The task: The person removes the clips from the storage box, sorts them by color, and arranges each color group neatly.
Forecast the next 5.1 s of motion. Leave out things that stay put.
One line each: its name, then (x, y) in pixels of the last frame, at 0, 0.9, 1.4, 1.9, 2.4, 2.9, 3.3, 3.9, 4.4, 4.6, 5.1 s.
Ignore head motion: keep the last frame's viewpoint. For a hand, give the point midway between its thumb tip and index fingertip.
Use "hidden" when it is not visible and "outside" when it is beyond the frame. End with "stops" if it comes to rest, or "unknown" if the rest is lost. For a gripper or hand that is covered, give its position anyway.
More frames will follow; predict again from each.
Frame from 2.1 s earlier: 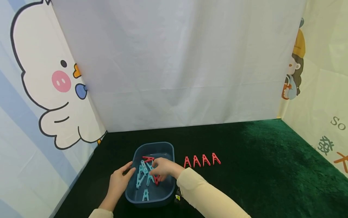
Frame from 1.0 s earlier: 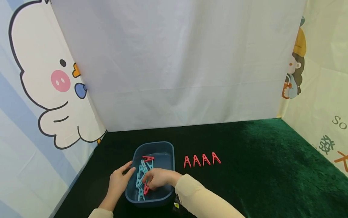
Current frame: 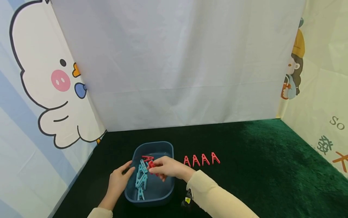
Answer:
red plastic clip: (153, 167) (160, 164) (169, 159) (176, 157) (182, 154) (189, 151) (194, 149) (200, 147) (206, 147) (209, 147) (217, 150)
right hand: (150, 168) (156, 158) (164, 152) (173, 150) (178, 148) (185, 145) (190, 143) (195, 142) (201, 140) (203, 141) (212, 143)

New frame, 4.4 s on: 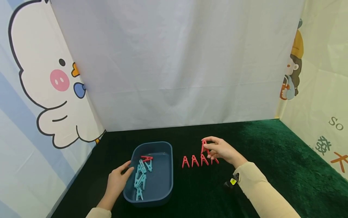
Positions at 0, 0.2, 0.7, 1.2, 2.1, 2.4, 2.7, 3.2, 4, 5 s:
red plastic clip: (205, 147) (208, 147) (216, 150) (221, 152) (222, 156) stops
right hand: (200, 141) (202, 141) (211, 143) (215, 145) (216, 150) (216, 151) (216, 151) (217, 150) (204, 132) (172, 131)

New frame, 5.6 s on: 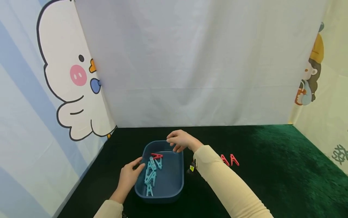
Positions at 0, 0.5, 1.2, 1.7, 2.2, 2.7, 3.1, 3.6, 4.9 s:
red plastic clip: (157, 156) (157, 156) (157, 156) (157, 156) (154, 160) (152, 164) (155, 162) (154, 157) (166, 149)
right hand: (166, 138) (158, 144) (155, 150) (156, 149) (153, 156) (153, 161) (155, 159) (156, 155) (167, 145)

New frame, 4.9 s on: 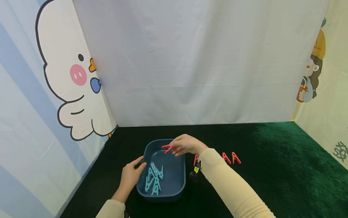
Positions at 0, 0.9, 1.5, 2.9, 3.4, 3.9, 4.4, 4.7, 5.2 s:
red plastic clip: (167, 148) (180, 143) (190, 142) (216, 142) (224, 143) (233, 145) (240, 149) (243, 151) (245, 155)
right hand: (168, 144) (179, 138) (188, 136) (213, 134) (219, 135) (225, 137) (231, 140) (234, 142) (236, 146)

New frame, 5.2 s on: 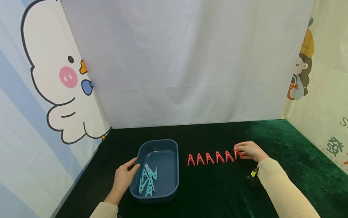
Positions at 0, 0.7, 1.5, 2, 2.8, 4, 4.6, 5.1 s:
right hand: (229, 145) (229, 147) (232, 144) (223, 133) (205, 126) (166, 146) (153, 165) (149, 180)

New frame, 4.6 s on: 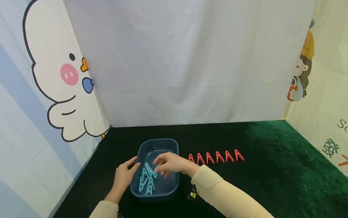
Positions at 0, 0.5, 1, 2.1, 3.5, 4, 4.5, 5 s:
light blue plastic clip: (150, 189) (150, 189) (148, 189) (144, 188) (169, 167) (177, 166) (184, 164) (192, 162)
right hand: (154, 164) (149, 179) (147, 184) (144, 179) (165, 158) (173, 158) (180, 155) (187, 153)

